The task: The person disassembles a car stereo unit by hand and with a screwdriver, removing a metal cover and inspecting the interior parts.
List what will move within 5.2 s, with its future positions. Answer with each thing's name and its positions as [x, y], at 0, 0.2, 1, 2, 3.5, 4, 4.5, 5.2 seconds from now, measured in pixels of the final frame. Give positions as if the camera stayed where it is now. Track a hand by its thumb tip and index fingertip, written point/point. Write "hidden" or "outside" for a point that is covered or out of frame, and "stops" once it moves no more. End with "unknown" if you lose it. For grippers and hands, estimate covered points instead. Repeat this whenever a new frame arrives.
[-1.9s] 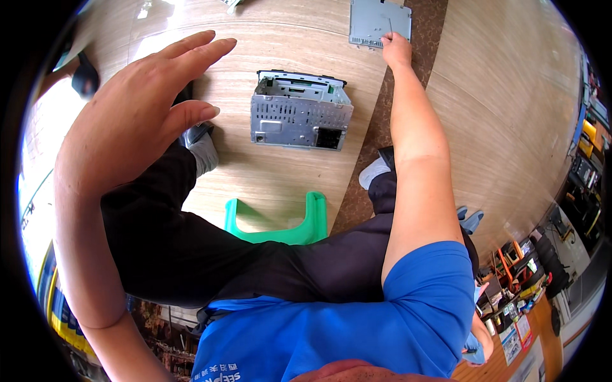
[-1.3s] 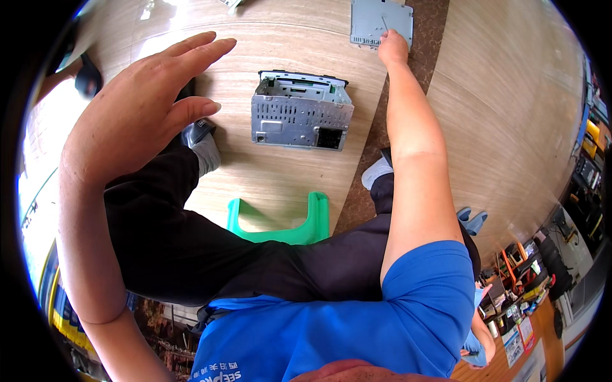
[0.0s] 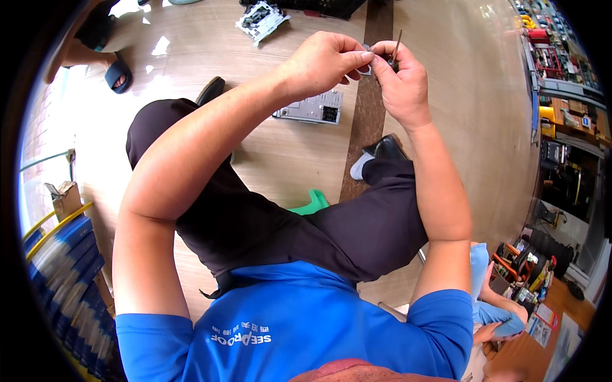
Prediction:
small black-handled screwdriver: [395, 54] [385, 62] [383, 60] [384, 67] [327, 103] [327, 104] [330, 103] [336, 102]
left hand: [370, 56]/[366, 66] [365, 67]/[357, 73] [353, 47]/[356, 57] [360, 59]/[357, 75] outside outside outside [314, 5]/[311, 5]
right hand: [368, 57]/[369, 54] [364, 67]/[363, 63] [364, 59]/[363, 56] [362, 70]/[365, 68] [329, 111]/[333, 109] [329, 110]/[334, 109] [328, 109]/[332, 107] [328, 109]/[341, 112]

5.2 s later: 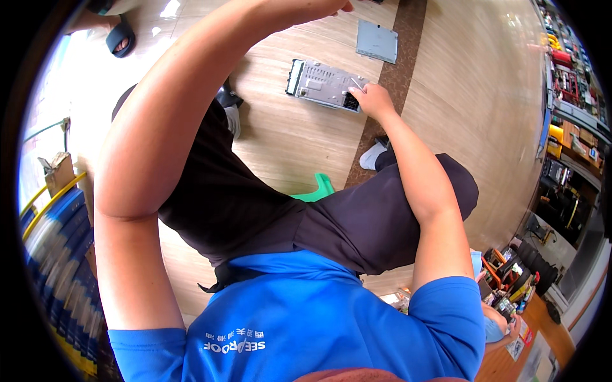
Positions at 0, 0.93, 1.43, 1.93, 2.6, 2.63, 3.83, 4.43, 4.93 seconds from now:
left hand: outside outside outside outside outside outside [385, 4]/outside [384, 5]/outside [380, 9]/outside
right hand: [350, 92]/[362, 97] [371, 95]/[367, 90] [364, 98]/[361, 92] [363, 97]/[359, 91] [360, 101]/[357, 97] [360, 102]/[357, 97] [357, 99]/[356, 94] [359, 97]/[358, 89] [354, 100]/[357, 94]

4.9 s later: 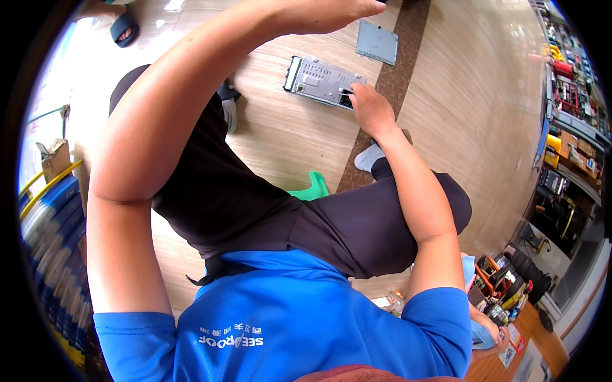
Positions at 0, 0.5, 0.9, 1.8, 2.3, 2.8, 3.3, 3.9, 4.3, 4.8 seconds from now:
left hand: [380, 5]/outside [381, 4]/outside [376, 21]/[367, 6] [275, 95]/[294, 84] stops

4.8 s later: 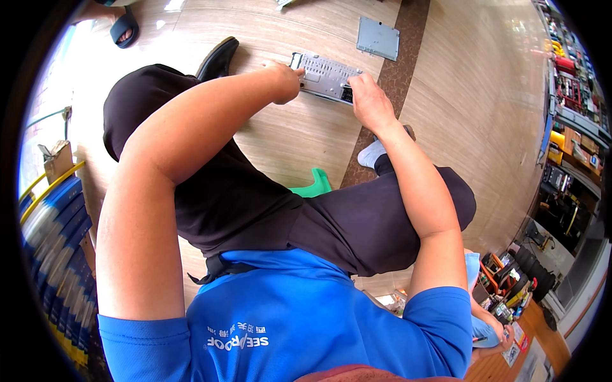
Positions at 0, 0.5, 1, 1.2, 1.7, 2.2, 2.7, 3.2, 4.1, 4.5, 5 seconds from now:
left hand: [276, 93]/[290, 84] [277, 95]/[291, 90] [276, 94]/[290, 87] [275, 95]/[292, 86] [276, 96]/[289, 83] [277, 96]/[288, 83] [318, 86]/[321, 79] [334, 93]/[333, 89] [329, 91]/[336, 84] [327, 88]/[334, 84] [335, 89]/[333, 83]
right hand: [352, 90]/[351, 82] [354, 89]/[353, 80] [358, 90]/[356, 80] [354, 90]/[351, 82] [356, 88]/[358, 84] [355, 90]/[353, 84] [359, 83]/[357, 75] [346, 92]/[343, 81] [341, 78]/[341, 74] [342, 81]/[343, 74] [346, 84]/[346, 80]

